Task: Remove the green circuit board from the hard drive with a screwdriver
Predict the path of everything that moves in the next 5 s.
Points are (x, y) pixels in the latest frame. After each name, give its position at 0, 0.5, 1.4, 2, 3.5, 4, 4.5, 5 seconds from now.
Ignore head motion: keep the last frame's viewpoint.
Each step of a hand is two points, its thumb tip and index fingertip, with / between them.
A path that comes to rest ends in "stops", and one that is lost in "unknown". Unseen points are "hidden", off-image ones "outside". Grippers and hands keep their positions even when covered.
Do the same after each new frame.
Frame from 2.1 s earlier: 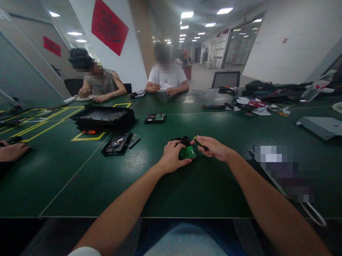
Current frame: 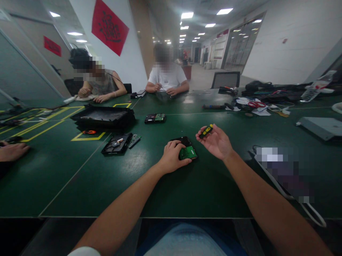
right hand: (213, 123)/(205, 128) (212, 125)/(205, 129) (211, 126)/(205, 129) (210, 126)/(203, 129) (205, 128)/(200, 131) (208, 125)/(197, 128) stops

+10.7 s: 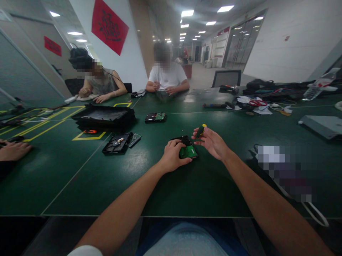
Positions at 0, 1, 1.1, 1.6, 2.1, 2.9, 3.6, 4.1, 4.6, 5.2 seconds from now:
right hand: (205, 127)/(197, 130) (206, 126)/(199, 130) (206, 126)/(199, 129) (211, 122)/(197, 129) (208, 124)/(197, 127) (204, 128)/(199, 131) (203, 128)/(197, 131) (210, 122)/(196, 128) (204, 128)/(198, 132) (195, 136)/(196, 124)

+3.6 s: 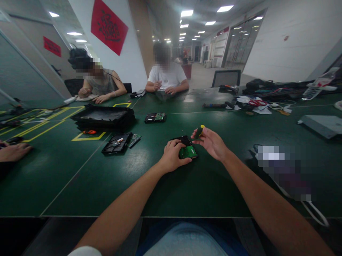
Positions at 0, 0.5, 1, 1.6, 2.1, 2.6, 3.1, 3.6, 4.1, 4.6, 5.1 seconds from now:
right hand: (203, 128)/(197, 131) (210, 122)/(196, 128) (204, 128)/(198, 132) (195, 135)/(196, 124) (196, 137)/(201, 119) stops

